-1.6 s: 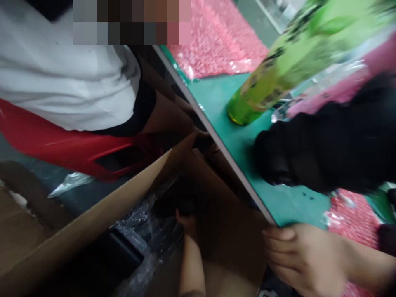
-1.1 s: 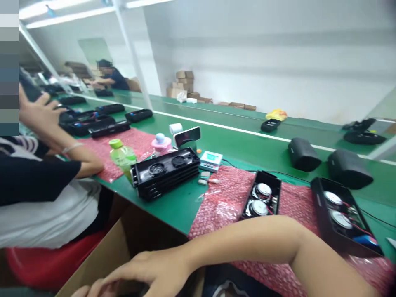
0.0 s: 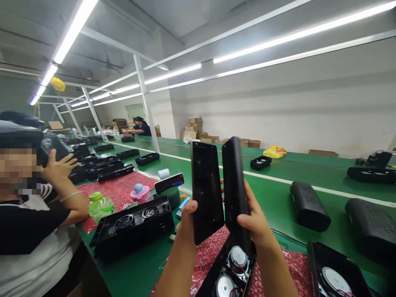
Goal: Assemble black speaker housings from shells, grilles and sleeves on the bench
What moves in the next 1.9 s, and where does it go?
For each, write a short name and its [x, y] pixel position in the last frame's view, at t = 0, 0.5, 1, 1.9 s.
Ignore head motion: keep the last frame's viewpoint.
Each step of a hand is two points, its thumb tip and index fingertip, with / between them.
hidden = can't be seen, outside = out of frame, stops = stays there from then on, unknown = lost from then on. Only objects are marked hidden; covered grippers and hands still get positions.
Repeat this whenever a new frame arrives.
black speaker shell with two round grilles: [207, 191] [199, 189] [203, 190] hidden
black speaker shell with two round grilles: [236, 190] [240, 189] [251, 190] hidden
left hand: [196, 200]/[215, 179] [177, 200]/[218, 190] [178, 205]/[224, 198] unknown
right hand: [238, 217]/[235, 178] [263, 208]/[224, 193] [274, 214]/[219, 200] unknown

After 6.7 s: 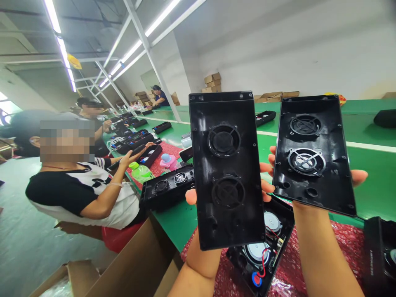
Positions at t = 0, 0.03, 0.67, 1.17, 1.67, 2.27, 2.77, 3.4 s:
black speaker shell with two round grilles: [226, 169] [226, 169] [225, 167] [225, 165] [206, 158] [235, 160] [163, 181] [169, 183]
black speaker shell with two round grilles: hidden hidden [312, 153] [313, 153] [294, 144] [255, 158] [279, 152] [279, 153]
left hand: [189, 193]/[267, 167] [189, 194]/[268, 168] [188, 194]/[267, 170] [186, 191]/[265, 170] [189, 185]/[232, 153] [248, 183]/[233, 141] [180, 180]/[179, 180] [177, 174]/[185, 178]

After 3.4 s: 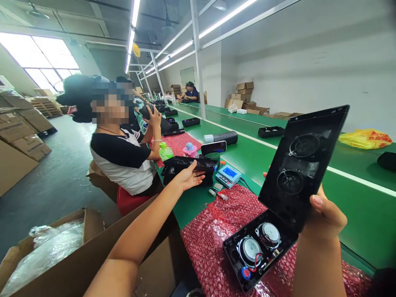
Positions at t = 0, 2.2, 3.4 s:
black speaker shell with two round grilles: [301, 165] [293, 168] hidden
left hand: [196, 162]/[202, 167] [188, 165]/[195, 170] [186, 218]/[192, 192]
right hand: [310, 194]/[301, 159] [305, 198]/[294, 160] [250, 197]/[251, 175]

